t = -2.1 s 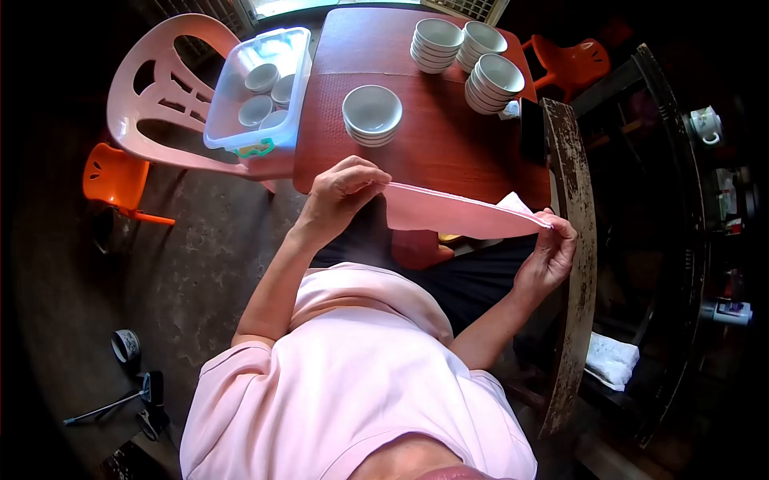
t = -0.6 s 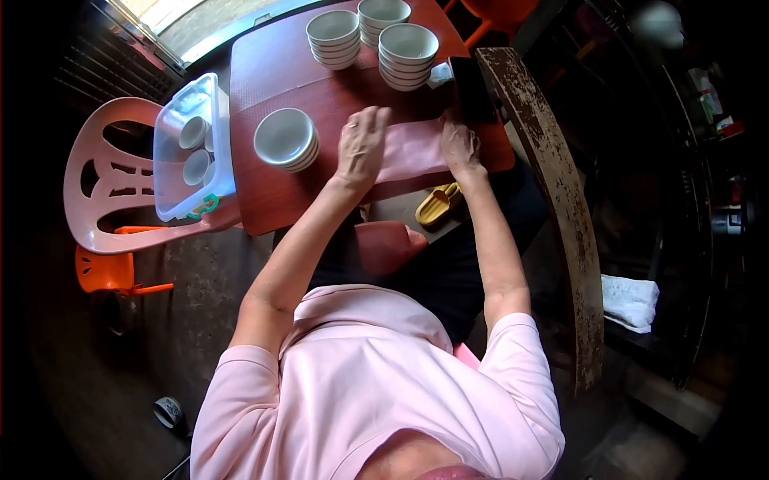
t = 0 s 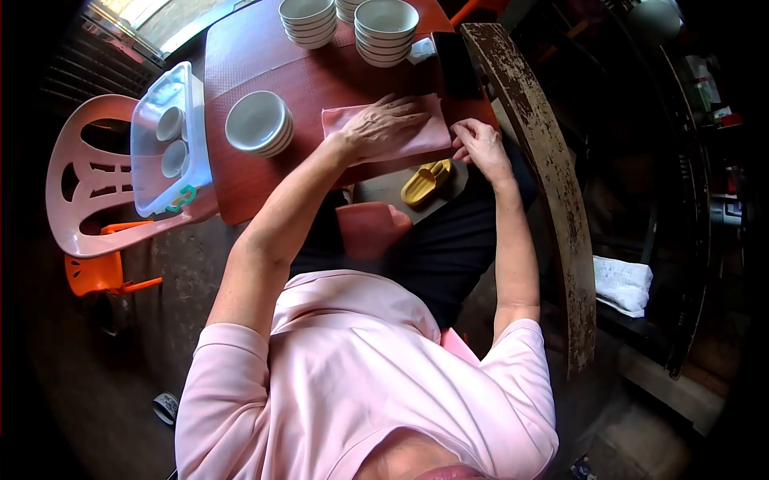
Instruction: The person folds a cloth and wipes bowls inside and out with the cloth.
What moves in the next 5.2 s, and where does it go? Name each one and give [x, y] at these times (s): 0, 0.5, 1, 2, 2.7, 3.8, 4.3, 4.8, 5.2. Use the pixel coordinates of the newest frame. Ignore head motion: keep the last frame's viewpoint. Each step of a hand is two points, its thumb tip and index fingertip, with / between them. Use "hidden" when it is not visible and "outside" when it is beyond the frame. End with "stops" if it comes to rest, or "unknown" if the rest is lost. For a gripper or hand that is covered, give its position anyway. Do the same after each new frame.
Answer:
pink cloth: [390, 134] [393, 133] [393, 137] [381, 137] [371, 135] [378, 145] [350, 145] [356, 148] [364, 159]
left hand: [417, 131]/[428, 115] [417, 141]/[430, 116] [415, 153]/[427, 113] [412, 153]/[418, 104] [337, 158]/[350, 123] [351, 144]/[352, 138] [357, 160]/[356, 146] [351, 164]/[366, 152] [340, 163]/[343, 130]
right hand: [456, 126]/[454, 130] [447, 143]/[444, 145] [459, 140]/[462, 134] [440, 97]/[432, 84] [414, 101]/[418, 87] [405, 136]/[411, 135] [370, 161]/[373, 146] [371, 163]/[380, 149] [382, 162]/[390, 148]

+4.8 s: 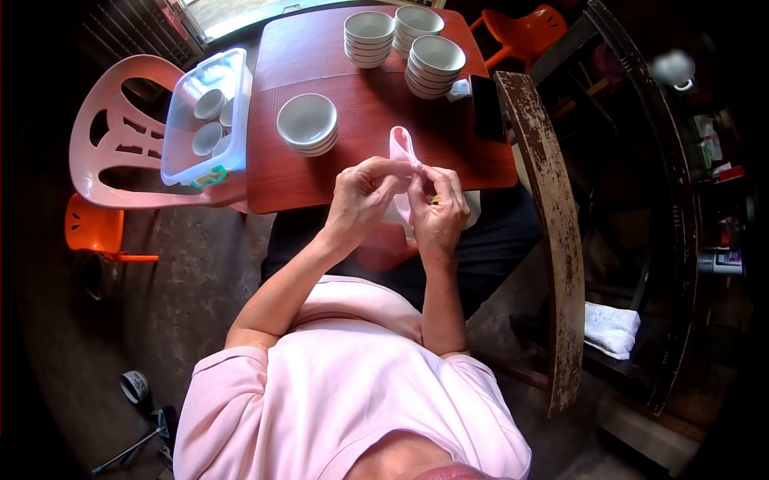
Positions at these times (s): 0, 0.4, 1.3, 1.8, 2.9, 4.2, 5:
pink cloth: [402, 162] [408, 173] [419, 196] [409, 187] [408, 187] [389, 197] [384, 205]
white ceramic bowl: [306, 120] [306, 120] [306, 120] [306, 120] [306, 120] [370, 219] [365, 227]
left hand: [396, 175]/[411, 167] [387, 172]/[396, 145] [395, 187]/[405, 182] [389, 208]/[398, 180] [339, 170]/[334, 139] [370, 228]/[361, 225] [373, 239]/[370, 224]
right hand: [413, 178]/[423, 167] [423, 178]/[432, 168] [466, 173]/[463, 166] [454, 169]/[449, 163] [430, 183]/[426, 173] [384, 180]/[378, 195] [374, 193]/[378, 200]

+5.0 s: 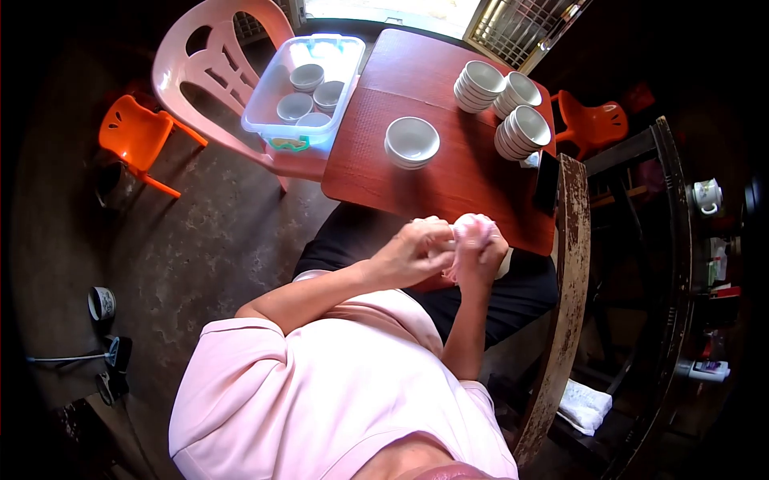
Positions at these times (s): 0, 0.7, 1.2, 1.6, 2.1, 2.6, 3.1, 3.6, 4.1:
pink cloth: [472, 234] [479, 236] [473, 234] [482, 219] [463, 214] [483, 226] [485, 238] [477, 239] [486, 223]
white ceramic bowl: [449, 246] [455, 247] [449, 254] [456, 240] [450, 244] [462, 246] [462, 241] [457, 241] [452, 218]
left hand: [456, 258]/[457, 245] [451, 250]/[443, 250] [456, 266]/[456, 260] [446, 224]/[462, 223] [443, 235]/[458, 225] [451, 254]/[455, 245] [458, 251]/[466, 238] [452, 251]/[463, 233] [431, 206]/[449, 201]
right hand: [471, 221]/[466, 228] [493, 222]/[477, 218] [472, 217]/[467, 224] [489, 212]/[468, 204] [461, 219]/[449, 214] [484, 222]/[465, 223] [495, 218]/[476, 212] [490, 220]/[475, 214] [488, 225]/[476, 202]

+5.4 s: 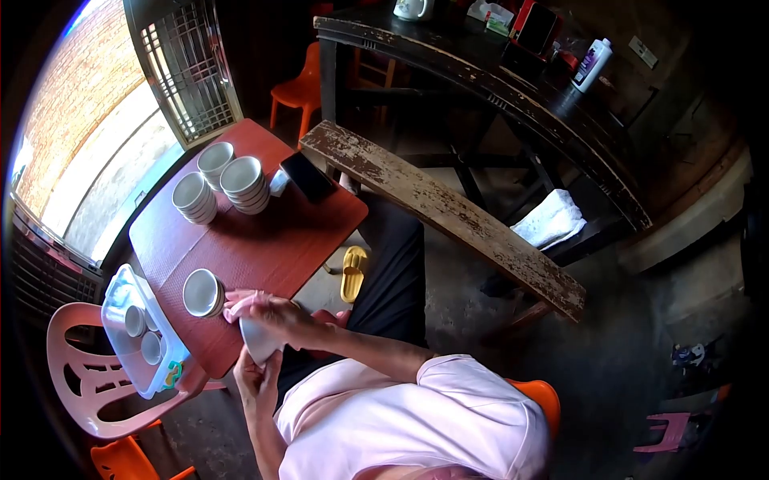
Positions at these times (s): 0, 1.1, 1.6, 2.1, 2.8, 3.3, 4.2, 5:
pink cloth: [245, 305] [289, 320] [274, 312] [259, 290] [233, 324] [237, 318] [264, 291] [232, 334]
white ceramic bowl: [261, 337] [264, 330] [245, 327] [258, 321] [246, 340] [252, 348] [249, 320] [242, 343]
left hand: [276, 350]/[269, 339] [273, 361]/[269, 338] [236, 349]/[237, 321] [277, 350]/[269, 330] [265, 349]/[255, 327] [246, 361]/[245, 330] [247, 341]/[250, 321] [274, 342]/[267, 326]
right hand: [253, 312]/[236, 316] [266, 291]/[253, 299] [273, 301]/[254, 287] [259, 279]/[240, 287] [243, 352]/[232, 345] [235, 316]/[226, 325] [262, 277]/[243, 283] [238, 343]/[225, 323]

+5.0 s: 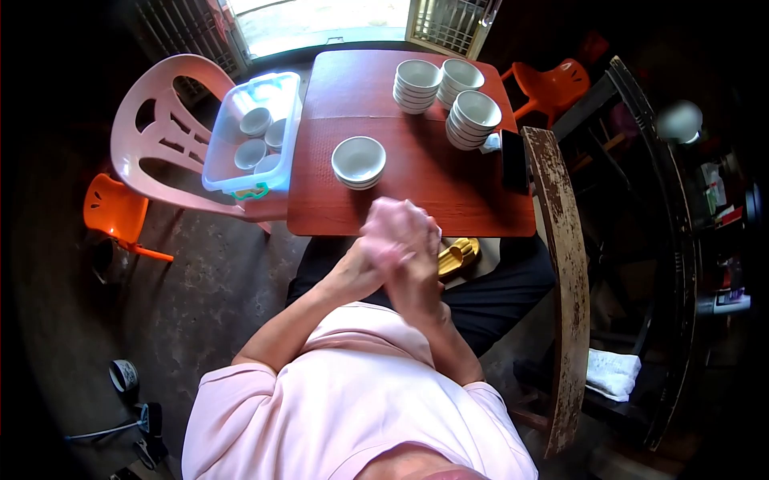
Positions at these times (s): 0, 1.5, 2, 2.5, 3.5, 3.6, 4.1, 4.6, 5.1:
pink cloth: [390, 232] [436, 221] [444, 248] [434, 227] [439, 213] [446, 204] [419, 228] [386, 236] [446, 245]
white ceramic bowl: [382, 244] [401, 234] [426, 236] [398, 208] [406, 235] [415, 235] [407, 258] [373, 256] [425, 204]
left hand: [405, 268]/[411, 249] [390, 265]/[401, 243] [420, 273]/[425, 258] [392, 222]/[401, 197] [394, 239]/[407, 219] [396, 244]/[409, 224] [415, 280]/[419, 255] [379, 262]/[378, 250] [401, 179]/[419, 181]
right hand: [390, 246]/[390, 216] [439, 211]/[417, 203] [451, 216]/[438, 204] [428, 230]/[437, 203] [443, 212]/[423, 206] [446, 200]/[422, 199] [428, 224]/[416, 232] [386, 222]/[387, 232] [474, 203]/[455, 197]

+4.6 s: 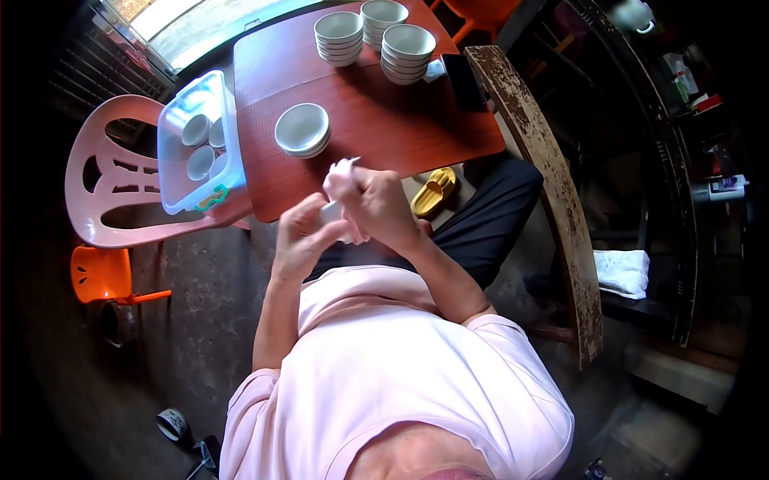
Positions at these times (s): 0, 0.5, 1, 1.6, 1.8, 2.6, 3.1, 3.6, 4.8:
pink cloth: [345, 194] [408, 185] [368, 185] [351, 160] [386, 136] [396, 134] [381, 155] [376, 163] [374, 161]
white ceramic bowl: [338, 220] [374, 150] [350, 144] [340, 131] [344, 113] [363, 92] [362, 101] [364, 124] [362, 117]
left hand: [345, 224]/[342, 212] [341, 133]/[362, 129] [332, 110]/[360, 109] [310, 100]/[347, 98] [336, 105]/[340, 82] [374, 109]/[349, 69] [373, 92]/[363, 70] [354, 95]/[367, 97] [348, 84]/[369, 84]
right hand: [338, 181]/[345, 191] [423, 133]/[404, 133] [351, 189]/[353, 182] [349, 161]/[340, 144] [376, 121]/[359, 124] [391, 123]/[382, 118] [362, 156]/[365, 137] [372, 153]/[367, 150] [360, 156]/[364, 145]

